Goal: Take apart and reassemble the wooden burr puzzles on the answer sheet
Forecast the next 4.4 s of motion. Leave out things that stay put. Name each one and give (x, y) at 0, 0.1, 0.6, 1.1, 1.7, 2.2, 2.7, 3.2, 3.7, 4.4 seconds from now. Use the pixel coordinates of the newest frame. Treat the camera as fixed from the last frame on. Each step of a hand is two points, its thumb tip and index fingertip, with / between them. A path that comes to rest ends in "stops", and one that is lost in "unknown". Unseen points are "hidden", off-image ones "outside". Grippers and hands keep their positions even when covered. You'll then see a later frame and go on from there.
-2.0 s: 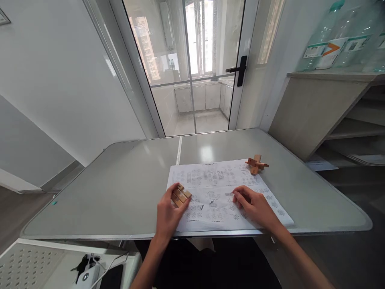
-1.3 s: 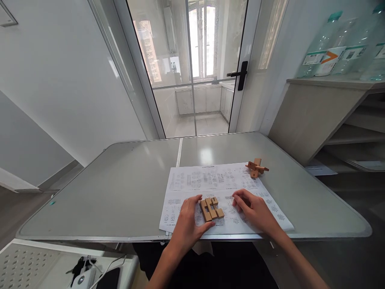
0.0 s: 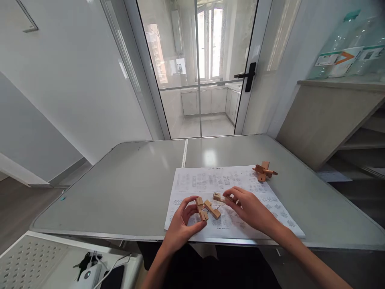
light wooden notched puzzle piece: (220, 197) (214, 199) (202, 208) (202, 209) (204, 216) (203, 216) (203, 217) (209, 214) (215, 211) (231, 209)
left hand: (206, 223)/(199, 198) (206, 222)/(200, 198) (207, 228)/(203, 200) (207, 231)/(205, 203) (200, 212)/(202, 213) (213, 235)/(207, 207) (214, 235)/(207, 207) (205, 223)/(200, 202) (206, 220)/(196, 198) (206, 221)/(198, 200)
right hand: (226, 200)/(224, 201) (222, 202)/(220, 201) (208, 210)/(211, 207) (207, 208)/(209, 209) (207, 211)/(210, 214) (207, 209)/(211, 213) (207, 208)/(211, 213) (217, 210)/(218, 205) (221, 214)/(220, 214) (231, 198)/(223, 202)

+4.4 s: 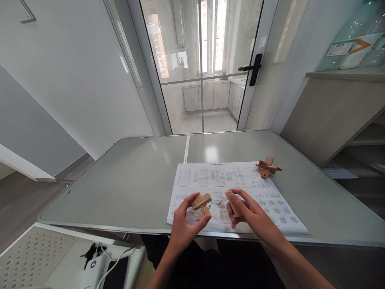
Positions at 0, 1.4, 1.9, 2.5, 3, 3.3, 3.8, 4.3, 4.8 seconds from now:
light wooden notched puzzle piece: (202, 201) (203, 205) (204, 206) (202, 210) (203, 210) (202, 210) (205, 217) (242, 188) (257, 176)
light wooden notched puzzle piece: (206, 211) (208, 216) (209, 216) (209, 221) (210, 220) (209, 221) (210, 222) hidden hidden
light wooden notched puzzle piece: (233, 204) (215, 208) (214, 211) (211, 214) (213, 208) (213, 209) (209, 212) hidden hidden
left hand: (208, 215)/(199, 194) (213, 222)/(203, 198) (214, 225)/(205, 199) (218, 229)/(209, 203) (217, 229)/(209, 203) (216, 233)/(208, 203) (217, 235)/(210, 204) (211, 219)/(205, 198) (208, 212)/(208, 204)
right hand: (233, 193)/(225, 197) (221, 213)/(214, 211) (221, 213)/(213, 210) (215, 215)/(207, 214) (216, 214)/(213, 206) (217, 212)/(215, 211) (213, 209)/(227, 225) (244, 190)/(244, 200) (245, 195)/(250, 201)

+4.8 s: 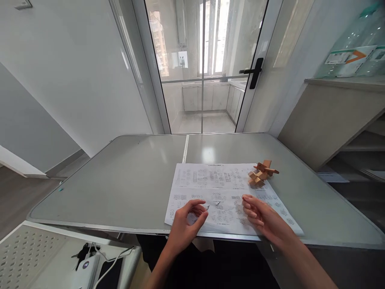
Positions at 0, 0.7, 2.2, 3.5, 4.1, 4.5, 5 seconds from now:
brown wooden slotted puzzle slat: (266, 169) (266, 169) (266, 169) (266, 169) (266, 169) (265, 167) (247, 181)
left hand: (207, 213)/(207, 205) (206, 209)/(206, 214) stops
right hand: (244, 197)/(248, 203) (246, 197)/(244, 203) (246, 197)/(245, 203) (246, 198)/(245, 203) (256, 190)/(254, 194) (270, 165)/(269, 169) unknown

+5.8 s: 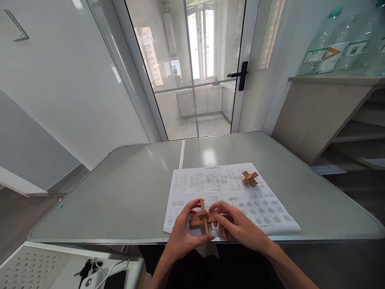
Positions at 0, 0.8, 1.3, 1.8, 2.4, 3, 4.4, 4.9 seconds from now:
brown wooden slotted puzzle slat: (205, 217) (206, 219) (207, 223) (207, 226) (206, 222) (205, 220) (206, 220) (207, 223)
brown wooden notched puzzle slat: (205, 215) (209, 217) (211, 219) (211, 220) (212, 216) (210, 213) (211, 213) (211, 221)
left hand: (213, 239)/(202, 201) (218, 241)/(204, 202) (218, 243)/(207, 205) (221, 249)/(209, 207) (218, 244)/(201, 201) (218, 243)/(202, 202) (217, 242)/(201, 205) (221, 250)/(204, 206)
right hand: (214, 214)/(210, 215) (214, 217)/(211, 220) (214, 227)/(212, 231) (214, 228)/(214, 234) (215, 223)/(210, 220) (215, 223)/(213, 225) (215, 221)/(211, 220) (215, 223)/(213, 223)

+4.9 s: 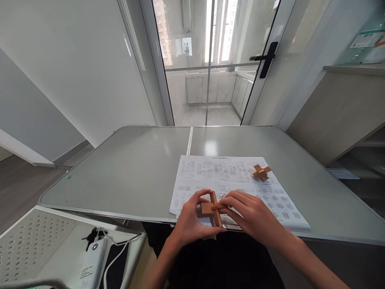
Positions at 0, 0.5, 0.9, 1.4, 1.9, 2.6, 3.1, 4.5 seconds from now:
brown wooden slotted puzzle slat: (215, 209) (217, 214) (215, 209) (215, 209) (214, 209) (215, 208) (220, 207) (235, 194)
brown wooden slotted puzzle slat: (207, 209) (208, 212) (206, 209) (206, 209) (206, 209) (210, 214) (214, 215) (215, 203)
brown wooden notched puzzle slat: (218, 207) (219, 211) (217, 205) (216, 206) (216, 205) (219, 210) (216, 207) (211, 202)
left hand: (226, 235)/(211, 192) (227, 239)/(214, 195) (227, 234)/(211, 194) (227, 234)/(212, 192) (227, 233)/(212, 194) (224, 227)/(214, 191) (211, 206)/(213, 194) (205, 197)/(205, 198)
right hand: (224, 209)/(220, 209) (226, 212)/(222, 214) (222, 206)/(218, 209) (223, 206)/(218, 210) (221, 205)/(217, 207) (230, 212)/(222, 212) (232, 205)/(225, 209) (228, 204)/(233, 178)

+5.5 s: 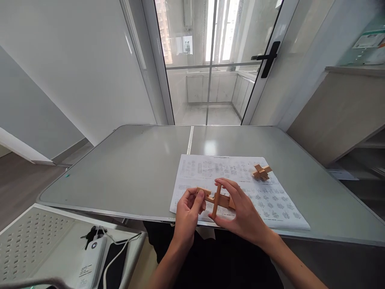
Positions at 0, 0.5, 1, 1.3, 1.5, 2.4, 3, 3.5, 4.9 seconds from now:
brown wooden slotted puzzle slat: (217, 201) (243, 198) (243, 199) (241, 197) (240, 196) (201, 167) (194, 165) (197, 164) (191, 167)
brown wooden slotted puzzle slat: (224, 201) (234, 196) (234, 196) (232, 194) (232, 194) (201, 173) (186, 163) (191, 161) (187, 162)
brown wooden notched puzzle slat: (208, 196) (203, 197) (222, 193) (225, 192) hidden hidden (179, 161) (188, 157) (186, 157)
left hand: (204, 190)/(205, 195) (197, 184)/(198, 186) (221, 180)/(223, 182) (227, 182)/(229, 182) (235, 191)/(233, 182) (199, 175)/(208, 168) (190, 172)/(174, 157) (192, 167)/(185, 155) (183, 168)/(181, 163)
right hand: (215, 210)/(218, 181) (239, 211)/(242, 182) (240, 210)/(239, 187) (237, 207)/(235, 185) (239, 208)/(239, 182) (251, 201)/(246, 191) (252, 200)/(246, 193) (252, 200)/(245, 195) (254, 198)/(248, 194)

